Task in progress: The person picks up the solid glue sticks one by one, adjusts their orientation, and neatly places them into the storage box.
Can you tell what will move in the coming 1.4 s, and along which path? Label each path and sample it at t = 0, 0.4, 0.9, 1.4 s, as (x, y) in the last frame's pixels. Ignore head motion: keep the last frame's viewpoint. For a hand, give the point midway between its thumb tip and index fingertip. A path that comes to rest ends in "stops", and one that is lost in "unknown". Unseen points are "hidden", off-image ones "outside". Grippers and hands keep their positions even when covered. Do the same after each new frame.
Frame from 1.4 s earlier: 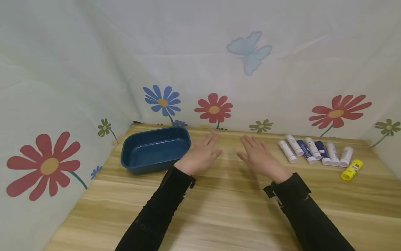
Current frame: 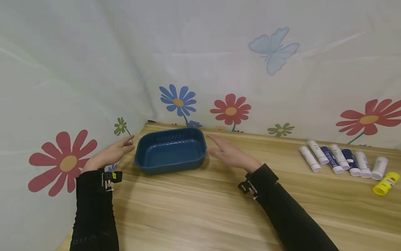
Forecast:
left hand: (141, 139) (146, 143) (144, 145) (148, 142)

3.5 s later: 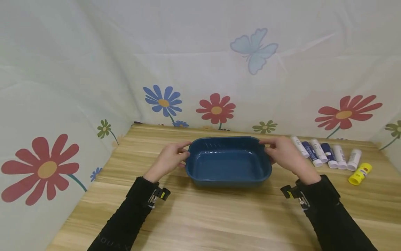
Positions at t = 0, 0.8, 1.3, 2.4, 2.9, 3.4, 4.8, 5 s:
blue plastic storage box: (229, 161) (238, 167) stops
left hand: (194, 147) (204, 152) stops
right hand: (263, 145) (272, 151) (272, 153) (273, 149) (310, 140) (303, 138) (291, 143) (290, 143)

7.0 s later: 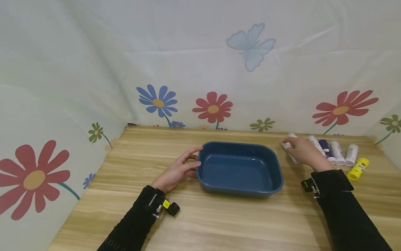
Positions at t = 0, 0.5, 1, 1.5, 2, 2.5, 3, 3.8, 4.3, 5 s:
white glue stick: (291, 151) (290, 152) (289, 152) (289, 152) (289, 153) (290, 150) (287, 147) (283, 142) (279, 143) (275, 145)
right hand: (285, 145) (285, 146) (285, 147) (283, 147) (283, 147) (284, 144) (281, 139) (278, 135) (274, 137) (271, 139)

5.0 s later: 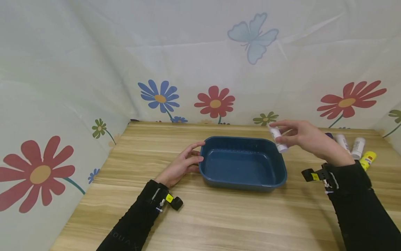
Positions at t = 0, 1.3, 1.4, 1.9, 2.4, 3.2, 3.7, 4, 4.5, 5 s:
white glue stick: (278, 139) (271, 150) (271, 149) (268, 151) (270, 151) (268, 157) (269, 158) (268, 161) (269, 164) (269, 166)
right hand: (273, 133) (264, 144) (264, 144) (260, 145) (262, 146) (261, 152) (262, 155) (261, 157) (261, 160) (261, 163)

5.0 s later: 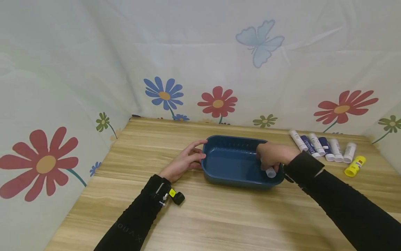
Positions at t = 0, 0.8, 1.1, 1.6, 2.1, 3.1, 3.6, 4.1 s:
right hand: (261, 162) (265, 163) (265, 163) (260, 162) (256, 150) (284, 125) (288, 124) (293, 120)

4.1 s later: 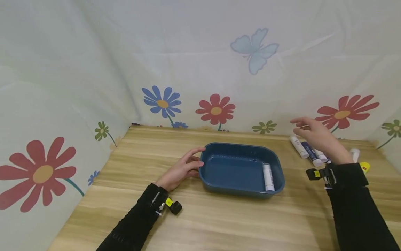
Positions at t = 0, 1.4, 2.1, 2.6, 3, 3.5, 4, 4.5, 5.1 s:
right hand: (291, 125) (293, 134) (290, 136) (289, 137) (290, 139) (288, 144) stops

